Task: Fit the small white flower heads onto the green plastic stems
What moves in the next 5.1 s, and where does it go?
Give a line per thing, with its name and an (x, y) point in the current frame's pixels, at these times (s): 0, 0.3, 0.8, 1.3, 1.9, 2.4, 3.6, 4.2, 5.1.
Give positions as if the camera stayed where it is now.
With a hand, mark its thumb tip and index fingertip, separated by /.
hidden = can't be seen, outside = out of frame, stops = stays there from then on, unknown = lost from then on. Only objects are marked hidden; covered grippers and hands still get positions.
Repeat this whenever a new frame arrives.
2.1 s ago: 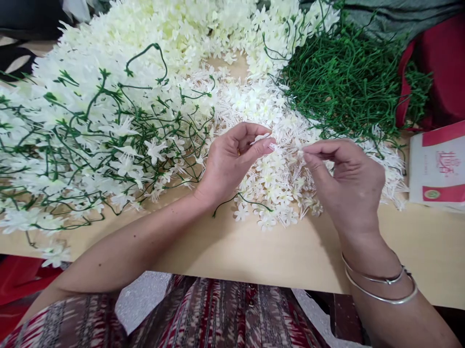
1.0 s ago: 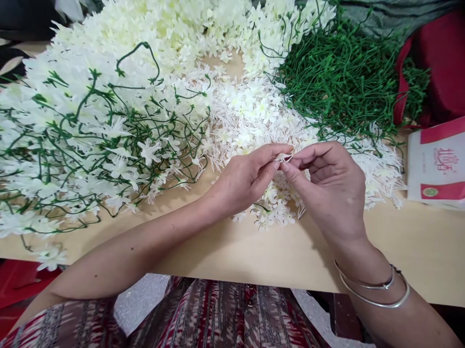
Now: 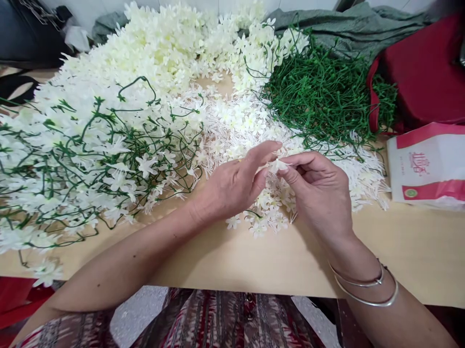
green plastic stem with a white blossom: (250, 213) (250, 213) (229, 207) (251, 193) (197, 202) (211, 209) (212, 226) (215, 228) (217, 228)
small white flower head: (277, 167) (294, 159) (304, 161) (293, 163) (261, 240) (257, 181) (259, 190) stops
left hand: (267, 174)/(276, 147) (259, 164)/(277, 159) (203, 210)/(219, 220) (246, 192)/(254, 191) (234, 159)/(235, 167) (245, 177)/(245, 180) (260, 189)/(251, 191) stops
right hand: (276, 169)/(280, 164) (290, 162)/(297, 162) (296, 165)/(310, 163) (289, 165)/(301, 164) (251, 237)/(254, 236) (255, 183)/(260, 181) (255, 188)/(261, 189) (251, 190)/(256, 190) (251, 188)/(256, 185)

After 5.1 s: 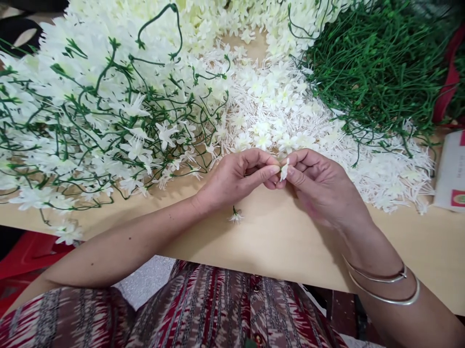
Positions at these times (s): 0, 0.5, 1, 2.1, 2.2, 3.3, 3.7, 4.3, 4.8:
pile of loose white petals and stamens: (287, 119) (287, 119) (287, 119) (287, 119) (287, 119) (287, 119) (287, 119) (315, 129) (307, 139)
left hand: (290, 170)/(279, 174) (282, 170)/(277, 170) (280, 176)/(275, 183) unknown
right hand: (281, 170)/(283, 168) (285, 167)/(288, 163) (277, 174)/(285, 177) (261, 192)/(262, 189) (258, 190)/(258, 192) (249, 188)/(245, 190) (258, 183)/(255, 182) (294, 189)/(281, 186) (308, 213)/(374, 182)

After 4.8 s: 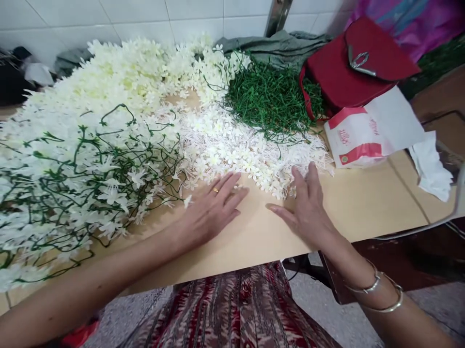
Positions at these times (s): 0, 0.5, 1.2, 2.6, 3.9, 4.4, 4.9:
small white flower head: hidden hidden hidden hidden (237, 184) (235, 168) (238, 169)
thin white stamen piece: hidden hidden hidden (250, 161) (299, 130) (240, 169) hidden
pile of loose white petals and stamens: (243, 153) (232, 139) (233, 141) (226, 135) stops
left hand: (237, 210)/(246, 191) (239, 172)/(247, 161) (232, 166)/(232, 170) (249, 170)/(246, 166) (236, 183)/(237, 186) (234, 166)/(233, 169) (237, 167)/(236, 168)
right hand: (270, 205)/(294, 168) (247, 170)/(254, 142) (306, 146)/(310, 132) (250, 161)/(255, 160) (302, 128)/(303, 132) (240, 177)/(241, 171) (241, 177)/(239, 174)

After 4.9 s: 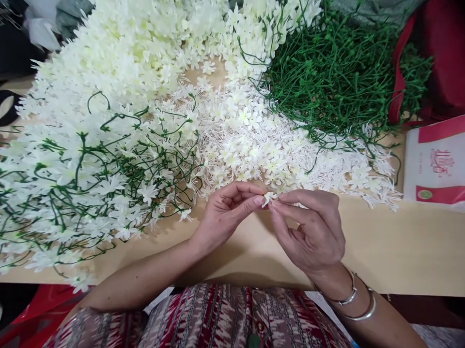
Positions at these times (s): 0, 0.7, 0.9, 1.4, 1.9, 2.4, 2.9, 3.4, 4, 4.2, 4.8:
small white flower head: (270, 198) (275, 195) (281, 194) (274, 197) (396, 164) (411, 164) (398, 170) (319, 176) (292, 187) (304, 188) (299, 192)
thin green plastic stem: hidden hidden hidden hidden hidden hidden (298, 127) (268, 168) (277, 184) (283, 186) (284, 188)
left hand: (269, 201)/(266, 195) (268, 212)/(279, 197) (270, 218)/(283, 198) (271, 222)/(273, 202) (280, 205)/(286, 194) (328, 147)/(323, 139) (308, 128)/(314, 134) (277, 177)/(280, 174) (284, 187)/(278, 198) (283, 188)/(287, 199) (285, 188)/(290, 200)
right hand: (270, 205)/(270, 209) (267, 201)/(269, 205) (271, 201)/(278, 205) (277, 202)/(283, 206) (383, 168)/(415, 175) (403, 161)/(424, 169) (392, 164)/(412, 173) (315, 177)/(329, 175) (293, 190)/(302, 184) (303, 189)/(314, 183) (299, 192)/(308, 188)

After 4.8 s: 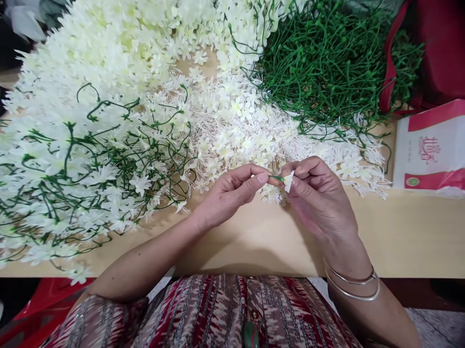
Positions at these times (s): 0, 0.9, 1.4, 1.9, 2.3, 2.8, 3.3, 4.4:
small white flower head: (288, 181) (278, 180) (283, 177) (277, 181) (274, 183) (272, 183) (273, 183) (272, 178)
left hand: (274, 176)/(280, 189) (270, 182)/(269, 189) (265, 180)/(266, 185) (267, 182)/(266, 190) (266, 182)/(262, 192) (267, 185)/(264, 195) (266, 183)/(264, 194) (263, 177)/(260, 190)
right hand: (288, 180)/(297, 176) (278, 178)/(288, 177) (280, 177)/(293, 175) (274, 181)/(284, 177) (270, 182)/(283, 182) (269, 186)/(287, 187) (268, 183)/(271, 176) (272, 181)/(271, 175)

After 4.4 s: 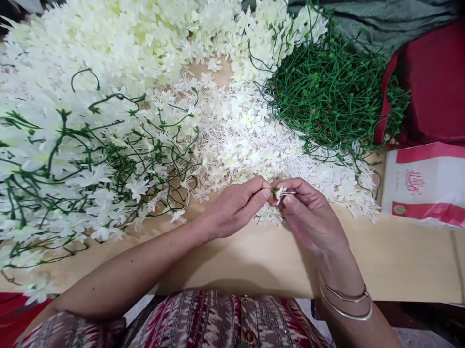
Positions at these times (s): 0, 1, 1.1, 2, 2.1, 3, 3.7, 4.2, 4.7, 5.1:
small white flower head: (280, 194) (279, 204) (279, 205) (281, 197) (281, 198) (278, 191) (263, 195) (275, 245) (252, 253) (252, 253)
thin green plastic stem: (272, 193) (240, 230) (240, 230) (244, 233) (246, 229) (246, 233) (241, 226) (249, 233) (221, 231) (221, 231)
thin white stamen piece: hidden hidden hidden hidden hidden hidden (313, 171) (305, 180) (286, 180) (283, 182)
left hand: (272, 192)/(266, 205) (275, 199)/(269, 212) (276, 201)/(268, 212) (273, 195)/(266, 209) (274, 196)/(267, 210) (273, 193)/(261, 212) (268, 179)/(258, 199) (277, 241)/(258, 243) (253, 170)/(252, 156) (256, 160)/(254, 157)
right hand: (282, 198)/(278, 191) (274, 205)/(278, 204) (275, 205)/(279, 204) (277, 197)/(278, 196) (275, 197)/(277, 197) (283, 192)/(283, 187) (315, 174)/(313, 177) (311, 179)/(308, 182) (284, 188)/(285, 178) (290, 182)/(291, 179)

